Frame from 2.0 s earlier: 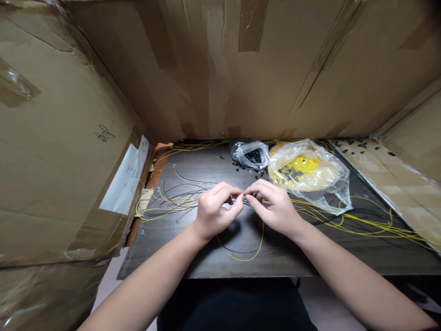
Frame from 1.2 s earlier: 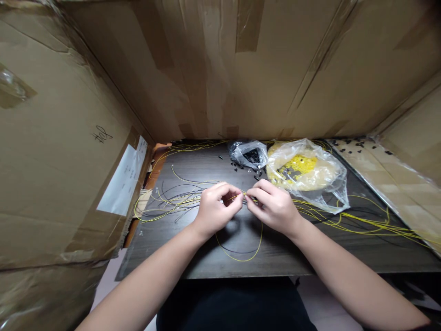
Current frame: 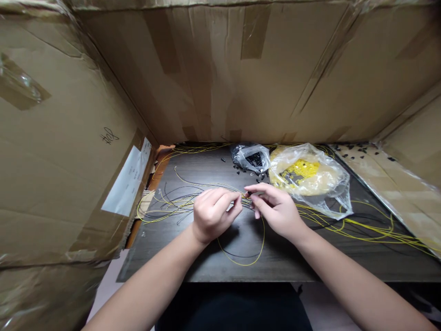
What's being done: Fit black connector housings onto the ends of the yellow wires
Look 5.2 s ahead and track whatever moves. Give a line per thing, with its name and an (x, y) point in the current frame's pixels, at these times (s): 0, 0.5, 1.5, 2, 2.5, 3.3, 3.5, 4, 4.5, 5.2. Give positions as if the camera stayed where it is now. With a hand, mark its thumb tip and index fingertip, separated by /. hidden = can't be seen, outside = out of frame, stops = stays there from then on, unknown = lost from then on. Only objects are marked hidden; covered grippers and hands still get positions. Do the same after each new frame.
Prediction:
left hand: (238, 200)/(240, 199) (239, 202)/(241, 201) (240, 200)/(244, 196) (241, 201)/(243, 197) (243, 191)/(241, 188) (246, 195)/(240, 201) (247, 196)/(241, 202) (244, 193)/(239, 201) (244, 194)/(239, 203) (247, 197)/(242, 205)

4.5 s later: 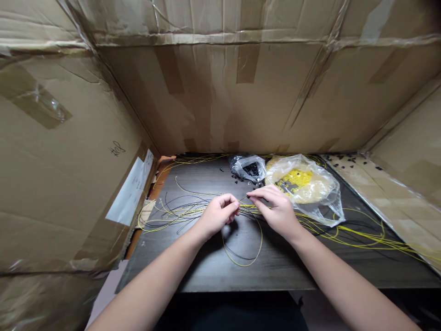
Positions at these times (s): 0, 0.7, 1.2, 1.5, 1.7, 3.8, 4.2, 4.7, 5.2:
thin yellow and black wire pair: (245, 265) (245, 263) (245, 259) (245, 257) (244, 257) (237, 207) (236, 205) (235, 200) (235, 199)
left hand: (242, 202)/(237, 211) (245, 205)/(241, 213) (244, 204)/(239, 211) (241, 201)/(237, 206) (241, 201)/(237, 206) (233, 203)/(231, 203) (234, 203)/(232, 202) (238, 200)/(237, 207) (238, 196)/(236, 202)
right hand: (252, 199)/(247, 197) (248, 203)/(240, 202) (247, 205)/(239, 201) (251, 200)/(248, 200) (251, 200)/(249, 201) (387, 178)/(386, 193) (237, 206)/(237, 210) (240, 202)/(238, 205) (241, 207)/(239, 209)

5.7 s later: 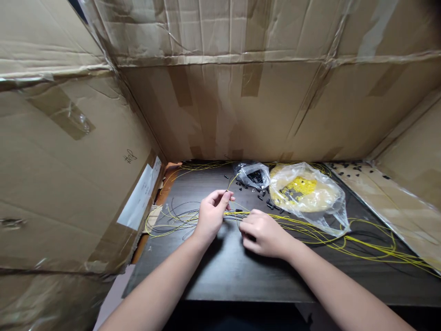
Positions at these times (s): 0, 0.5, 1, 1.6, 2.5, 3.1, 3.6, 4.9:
small black connector housing: (227, 191) (238, 200) (238, 200) (238, 204) (239, 203) (238, 202) (241, 205) (250, 213)
thin yellow and black wire pair: (231, 204) (242, 209) (242, 209) (245, 218) (245, 220) (245, 219) (246, 218) (251, 233)
left hand: (231, 194)/(232, 195) (243, 203)/(245, 205) (242, 204)/(244, 206) (243, 209)/(244, 208) (245, 209)/(244, 208) (244, 207)/(243, 207) (247, 211)/(246, 211) (254, 218)/(253, 221)
right hand: (246, 235)/(248, 239) (243, 221)/(241, 222) (244, 229)/(246, 235) (253, 218)/(250, 224) (249, 229)/(252, 235) (249, 230)/(251, 233) (248, 225)/(250, 233) (256, 217)/(253, 212)

